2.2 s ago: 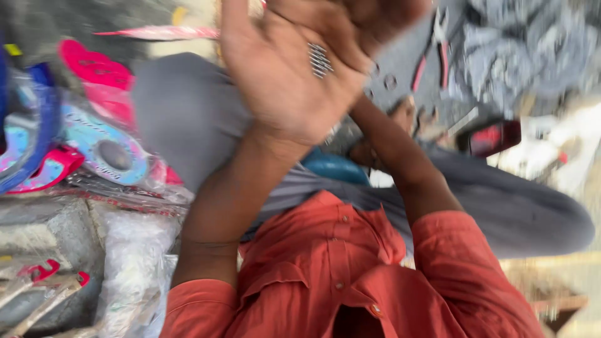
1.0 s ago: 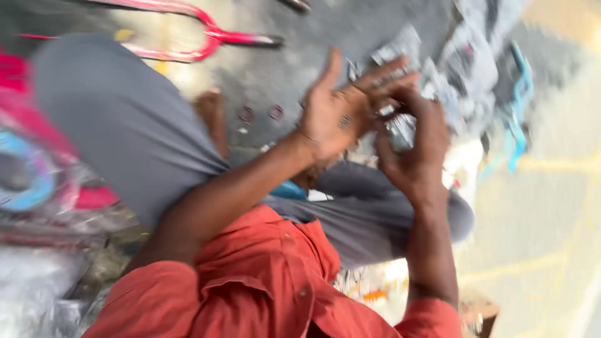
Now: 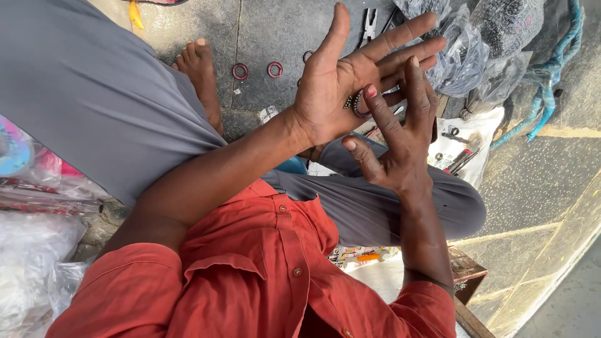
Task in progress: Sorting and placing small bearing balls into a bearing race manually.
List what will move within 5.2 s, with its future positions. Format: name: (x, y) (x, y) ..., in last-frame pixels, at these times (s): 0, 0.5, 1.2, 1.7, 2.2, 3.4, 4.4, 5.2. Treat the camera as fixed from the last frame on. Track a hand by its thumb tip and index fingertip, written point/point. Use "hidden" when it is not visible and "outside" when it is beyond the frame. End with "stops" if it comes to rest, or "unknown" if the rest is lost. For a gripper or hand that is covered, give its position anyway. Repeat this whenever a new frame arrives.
greased metal bearing race ring: (365, 104) (366, 98) (377, 101) (398, 105) (406, 116) (375, 103) (369, 105) (370, 98)
left hand: (329, 13)/(412, 35) (329, 12)/(411, 31) (332, 13)/(417, 37) (358, 28)/(403, 96) (380, 52)/(373, 98) (344, 20)/(424, 52) (345, 14)/(424, 41) (330, 10)/(423, 26)
right hand: (345, 138)/(368, 92) (341, 145)/(360, 96) (365, 109)/(417, 75) (391, 114)/(439, 89) (394, 124)/(447, 108) (362, 135)/(374, 102) (367, 118)/(384, 71) (351, 136)/(366, 100)

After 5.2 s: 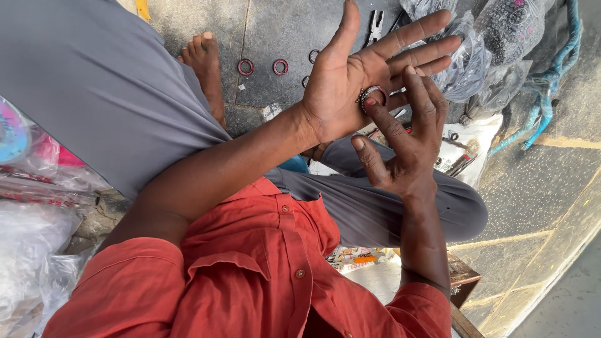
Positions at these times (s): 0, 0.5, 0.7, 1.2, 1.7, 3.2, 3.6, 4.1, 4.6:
left hand: (338, 10)/(429, 30) (343, 9)/(431, 32) (340, 9)/(429, 32) (342, 11)/(424, 37) (338, 9)/(419, 32) (344, 13)/(424, 36) (344, 11)/(424, 37) (343, 10)/(421, 34) (357, 17)/(424, 43)
right hand: (353, 136)/(370, 101) (347, 139)/(365, 101) (355, 140)/(375, 99) (355, 139)/(376, 98) (370, 110)/(416, 68) (360, 134)/(372, 100) (358, 131)/(372, 93) (367, 111)/(400, 71) (360, 115)/(379, 82)

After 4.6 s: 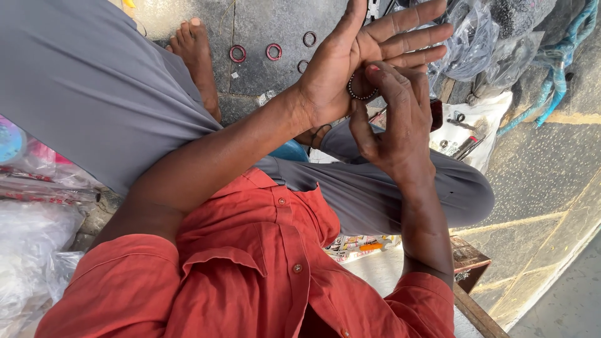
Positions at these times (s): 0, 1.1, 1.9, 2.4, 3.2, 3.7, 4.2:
bunch of small steel bearing balls: (353, 92) (358, 77) (357, 75) (356, 78) hidden hidden hidden
greased metal bearing race ring: (362, 84) (371, 74) (370, 72) (364, 77) (346, 57) (335, 43) (335, 43)
left hand: outside/(421, 24) outside outside outside/(418, 5) unknown
right hand: (356, 103)/(374, 68) (351, 131)/(380, 80) (363, 119)/(402, 65) (351, 94)/(418, 44) (305, 54)/(307, 19) (237, 78)/(227, 61) (368, 37)/(382, 25)

